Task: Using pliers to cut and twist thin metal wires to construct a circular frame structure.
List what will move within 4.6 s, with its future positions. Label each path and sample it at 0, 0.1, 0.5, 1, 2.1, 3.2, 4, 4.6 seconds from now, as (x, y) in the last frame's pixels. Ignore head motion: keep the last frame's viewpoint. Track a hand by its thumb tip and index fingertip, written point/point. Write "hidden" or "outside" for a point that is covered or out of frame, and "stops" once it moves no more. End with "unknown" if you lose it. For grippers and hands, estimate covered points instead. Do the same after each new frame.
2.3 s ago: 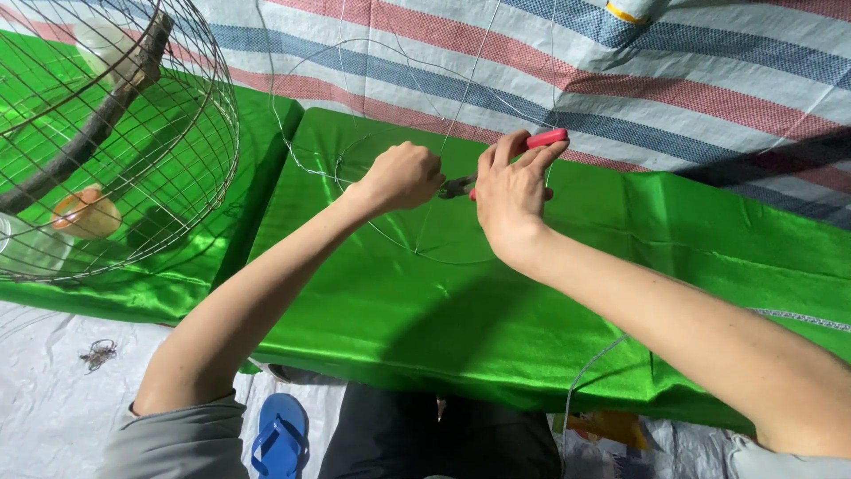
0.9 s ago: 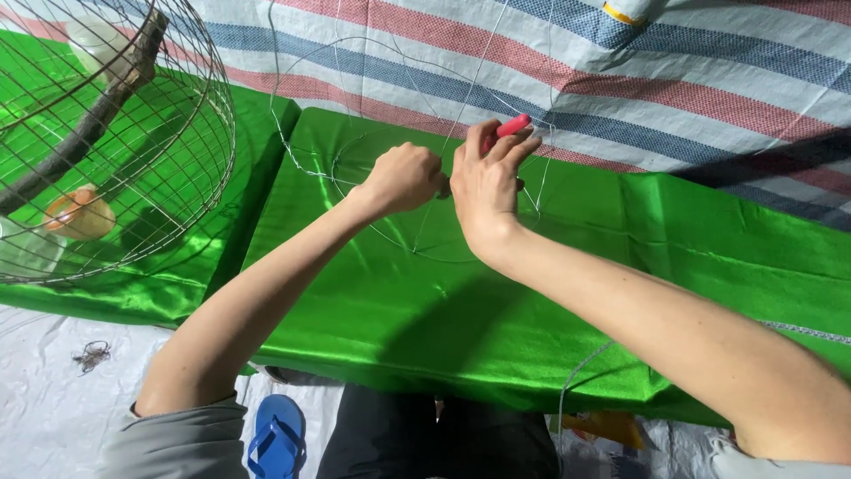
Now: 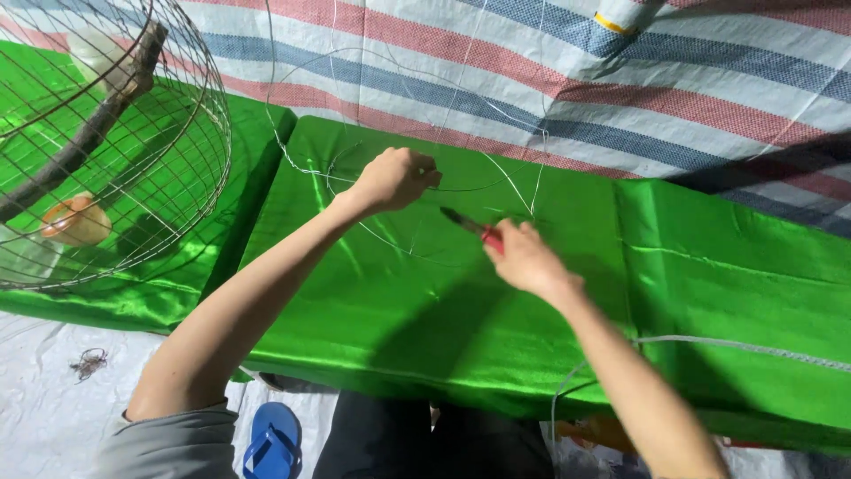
red-handled pliers: (484, 234) (473, 232) (455, 192) (445, 192) (444, 190) (438, 194) stops
left hand: (438, 171)/(433, 181) (436, 166)/(430, 177) (434, 144)/(428, 156) (434, 136)/(430, 147) (428, 148)/(424, 153) (423, 154)/(423, 160) stops
right hand: (487, 259)/(496, 243) (473, 259)/(481, 239) (453, 208)/(460, 194) (444, 203)/(454, 184) (445, 196)/(454, 183) (440, 194)/(441, 179) (433, 191)/(443, 167) (429, 192)/(439, 178)

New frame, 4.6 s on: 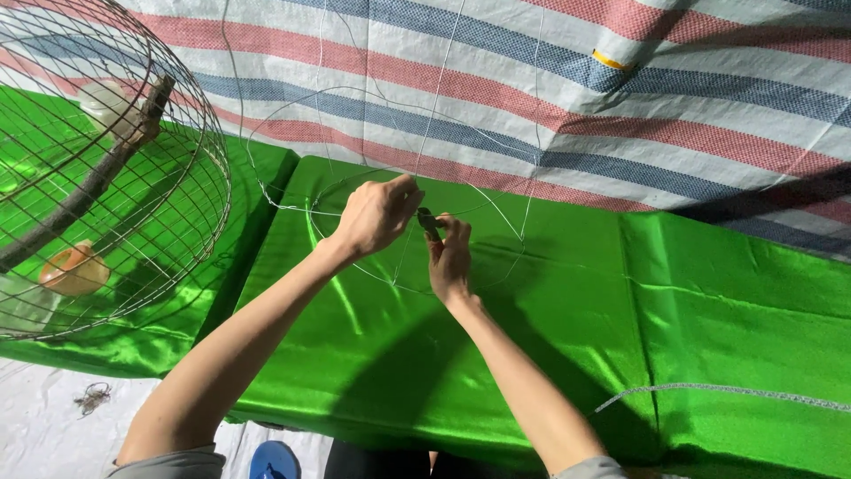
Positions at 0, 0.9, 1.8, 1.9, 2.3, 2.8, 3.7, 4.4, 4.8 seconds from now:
red-handled pliers: (432, 232) (431, 236) (430, 232) (435, 235) (435, 230) (505, 269) (491, 214) (483, 210) (476, 213)
left hand: (416, 197)/(412, 204) (414, 199)/(415, 206) (413, 195)/(411, 202) (417, 206)/(417, 214) (411, 200)/(411, 209) (414, 202)/(415, 210) (424, 210)/(424, 217) stops
right hand: (427, 232)/(437, 219) (426, 235)/(434, 222) (427, 235)/(433, 224) (431, 229)/(439, 222) (434, 228)/(439, 210) (501, 296)/(502, 267) (482, 208)/(493, 194) (468, 203)/(474, 193) (475, 215)/(480, 193)

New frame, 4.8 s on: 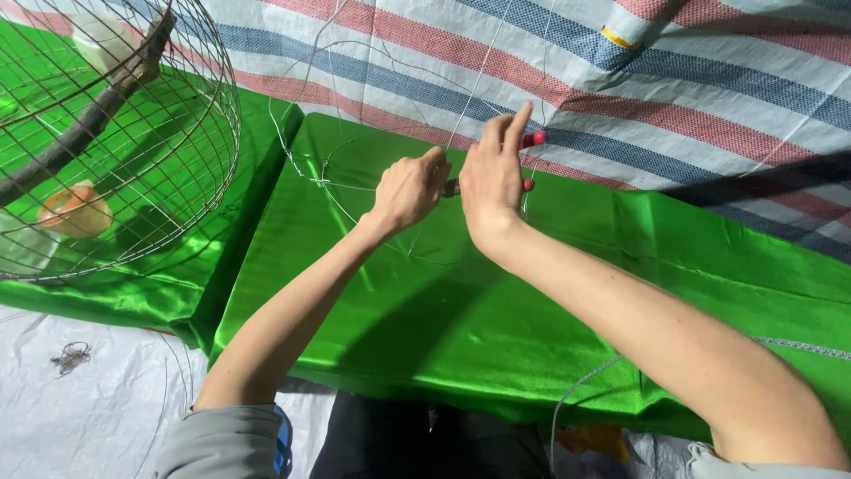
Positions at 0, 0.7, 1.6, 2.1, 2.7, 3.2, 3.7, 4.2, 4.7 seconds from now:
red-handled pliers: (495, 173) (494, 174) (498, 183) (495, 179) (499, 180) (499, 174) (547, 180) (524, 167) (509, 167)
right hand: (495, 174)/(500, 153) (527, 190)/(507, 153) (529, 200)/(507, 170) (488, 177)/(503, 171) (495, 179)/(505, 172) (501, 174)/(503, 158) (544, 171)/(544, 159) (510, 156)/(529, 141) (495, 155)/(514, 135)

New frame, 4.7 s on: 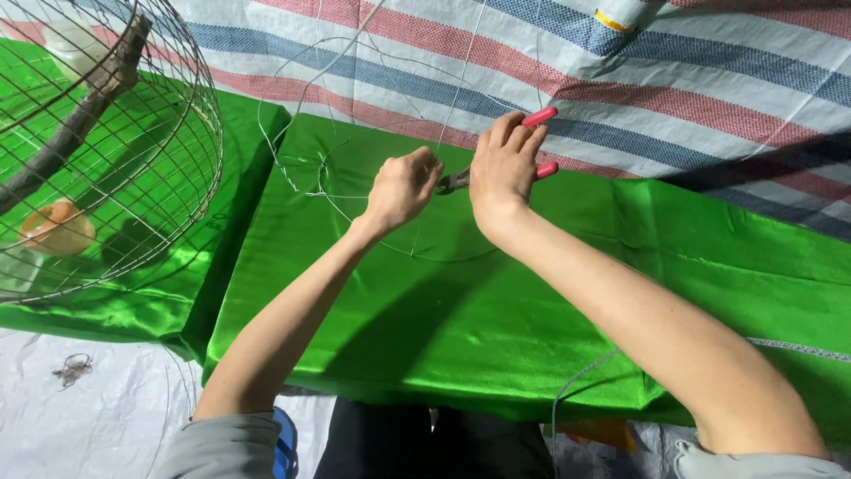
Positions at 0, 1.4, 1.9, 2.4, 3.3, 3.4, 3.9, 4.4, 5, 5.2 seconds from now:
red-handled pliers: (500, 164) (482, 165) (484, 172) (505, 182) (495, 171) (496, 171) (500, 174) (509, 164) (531, 180) (566, 178)
thin circular wire frame: (406, 152) (403, 155) (406, 150) (421, 150) (417, 153) (417, 153) (419, 154) (426, 153) (433, 160) (432, 159)
left hand: (439, 171)/(438, 174) (436, 167)/(437, 174) (439, 168)/(441, 176) (452, 175)/(448, 179) (449, 172)/(444, 181) (451, 171)/(446, 182) (455, 174)/(451, 183) (461, 176)/(455, 183) (465, 190)/(463, 193) (452, 183)/(452, 189)
right hand: (485, 152)/(503, 130) (481, 152)/(490, 141) (496, 180)/(485, 152) (482, 199)/(507, 163) (511, 189)/(499, 173) (521, 189)/(502, 174) (526, 187)/(504, 176) (533, 175)/(512, 152) (497, 199)/(515, 156) (529, 197)/(535, 151)

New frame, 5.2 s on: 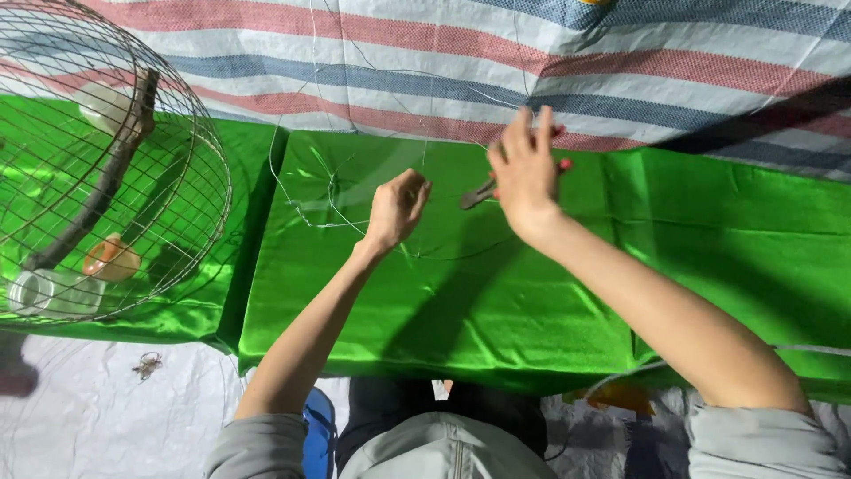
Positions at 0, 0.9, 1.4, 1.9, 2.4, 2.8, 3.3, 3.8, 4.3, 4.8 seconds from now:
red-handled pliers: (513, 177) (577, 269) stops
left hand: (426, 185)/(427, 190) (418, 197)/(420, 197) (388, 208)/(395, 208) (383, 208)/(389, 205) (399, 179)/(389, 165) (393, 206)/(395, 209) (393, 194)/(419, 205) (404, 199)/(422, 213) (421, 213)/(425, 212) (420, 214)/(421, 231)
right hand: (495, 192)/(498, 148) (438, 216)/(435, 201) (429, 203)/(418, 200) (412, 214)/(403, 215) (407, 192)/(400, 188) (408, 182)/(409, 195) (412, 180)/(403, 184) (415, 187)/(401, 187) (417, 187)/(413, 193) (408, 163)/(414, 198)

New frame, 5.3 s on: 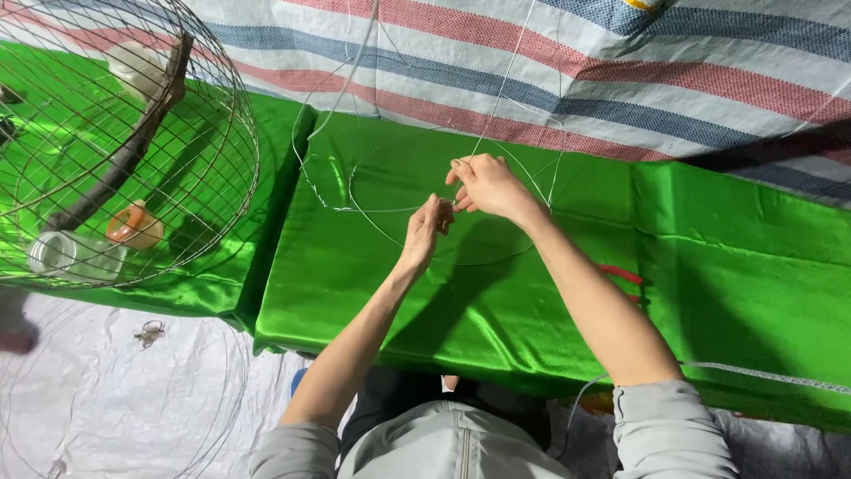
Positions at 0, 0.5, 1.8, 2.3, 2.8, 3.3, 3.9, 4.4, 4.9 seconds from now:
thin circular wire frame: (431, 158) (428, 158) (431, 159) (434, 161) (442, 168) (448, 167) (444, 172) stops
left hand: (435, 197)/(457, 215) (438, 194)/(453, 217) (418, 193)/(445, 213) (432, 194)/(453, 216) (394, 237)/(393, 232) (323, 168)/(295, 173) (338, 179)/(324, 148) (309, 57)/(288, 36) (370, 80)/(351, 64)
right hand: (454, 163)/(449, 183) (445, 189)/(445, 203) (444, 169)/(435, 183) (446, 173)/(440, 191) (441, 208)/(435, 210) (447, 211)/(449, 214) (486, 224)/(471, 188) (550, 120)/(579, 102) (546, 125)/(548, 132)

